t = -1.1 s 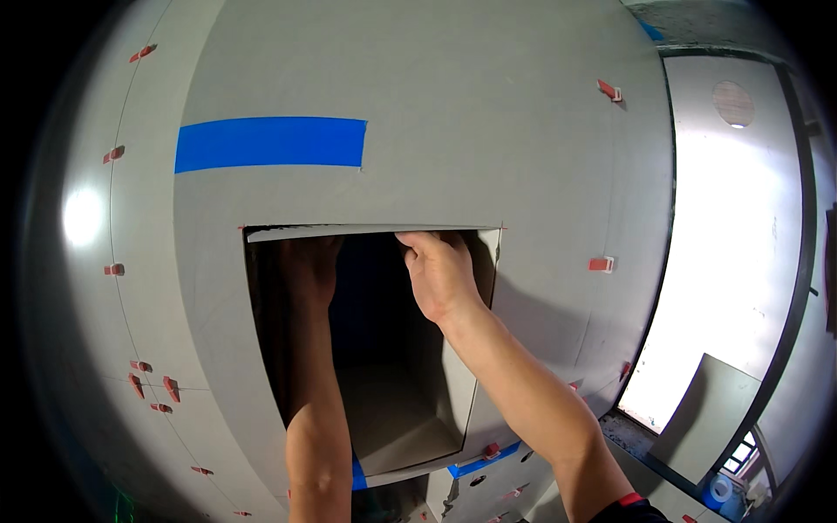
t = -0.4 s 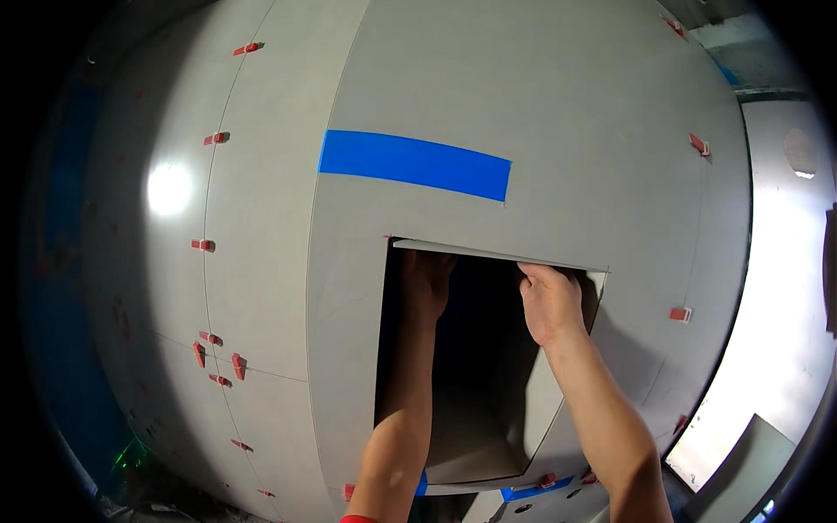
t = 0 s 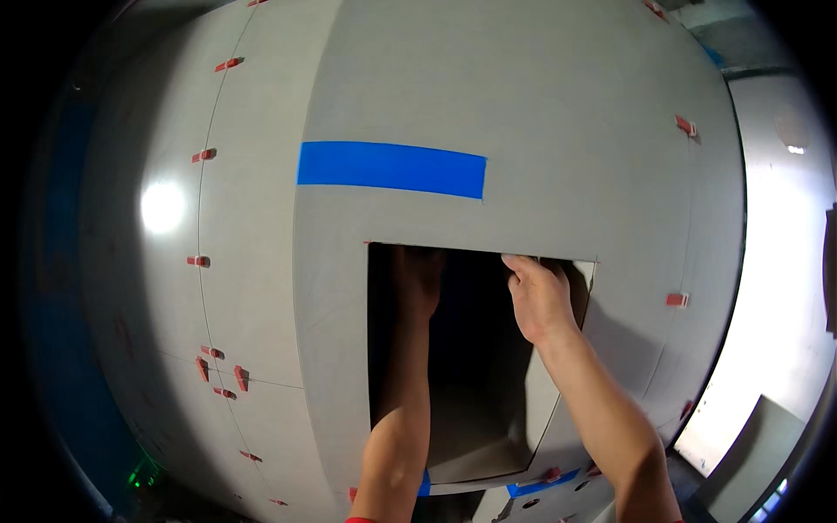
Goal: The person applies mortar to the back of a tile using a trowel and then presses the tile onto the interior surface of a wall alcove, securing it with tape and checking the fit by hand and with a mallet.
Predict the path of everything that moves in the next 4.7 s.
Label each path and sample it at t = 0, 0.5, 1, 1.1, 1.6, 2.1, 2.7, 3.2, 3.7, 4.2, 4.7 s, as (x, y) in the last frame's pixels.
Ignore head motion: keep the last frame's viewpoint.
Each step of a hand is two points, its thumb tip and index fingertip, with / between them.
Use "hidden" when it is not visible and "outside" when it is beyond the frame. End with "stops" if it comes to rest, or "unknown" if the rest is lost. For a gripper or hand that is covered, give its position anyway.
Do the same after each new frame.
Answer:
grey rectangular tile with ridged back: (479, 255) (468, 256) (464, 256) (469, 256) (462, 256) (467, 255) (468, 253) (469, 261) (483, 290) (480, 320) (497, 361)
left hand: (389, 232)/(415, 213) (384, 229)/(408, 209) (380, 228)/(403, 206) (382, 223)/(407, 202) (378, 229)/(401, 210) (383, 230)/(405, 207) (379, 226)/(405, 206) (369, 260)/(398, 229) (376, 292)/(401, 261) (380, 341)/(395, 316) (413, 417)/(430, 396)
right hand: (509, 259)/(513, 238) (500, 257)/(509, 236) (490, 256)/(499, 236) (491, 255)/(500, 234) (491, 255)/(494, 240) (494, 255)/(503, 237) (489, 257)/(496, 236) (493, 273)/(493, 255) (513, 299)/(515, 286) (503, 305)/(500, 293) (522, 343)/(521, 324)

